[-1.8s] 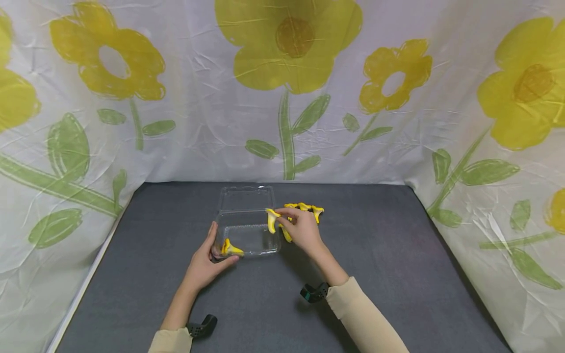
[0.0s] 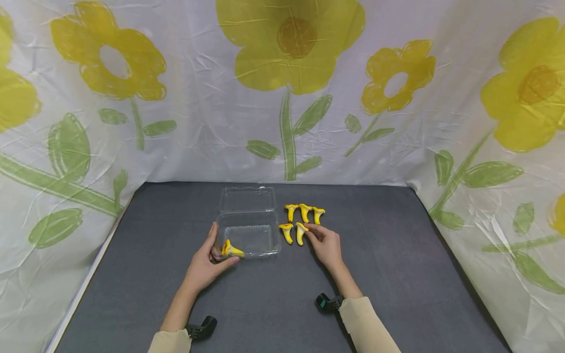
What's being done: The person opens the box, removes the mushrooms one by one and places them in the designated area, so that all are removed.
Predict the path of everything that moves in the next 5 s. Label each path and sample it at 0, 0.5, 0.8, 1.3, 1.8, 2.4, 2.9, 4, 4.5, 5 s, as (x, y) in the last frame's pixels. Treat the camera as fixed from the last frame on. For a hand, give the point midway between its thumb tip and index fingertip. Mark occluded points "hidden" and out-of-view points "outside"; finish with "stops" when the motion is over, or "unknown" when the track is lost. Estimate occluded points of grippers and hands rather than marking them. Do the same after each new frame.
right hand: (299, 228) (301, 227) (301, 226) (302, 226) (302, 227) (304, 223) (291, 214) (233, 218) (226, 228) (223, 241)

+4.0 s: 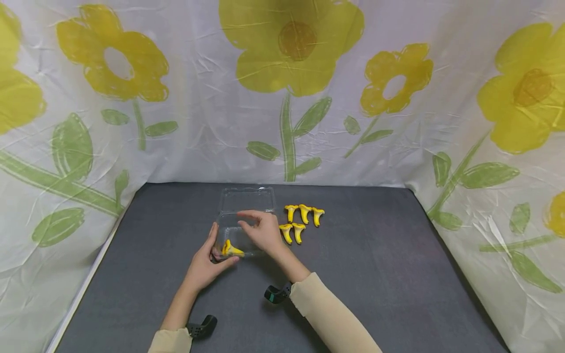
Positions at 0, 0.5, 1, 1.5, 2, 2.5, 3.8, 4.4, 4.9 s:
yellow chanterelle mushroom: (231, 249) (231, 249) (231, 249) (232, 249) (232, 249) (234, 246) (240, 231) (254, 227) (277, 219)
right hand: (234, 218) (226, 228) (223, 240) (226, 241) (226, 240) (227, 237) (236, 221) (251, 218) (275, 210)

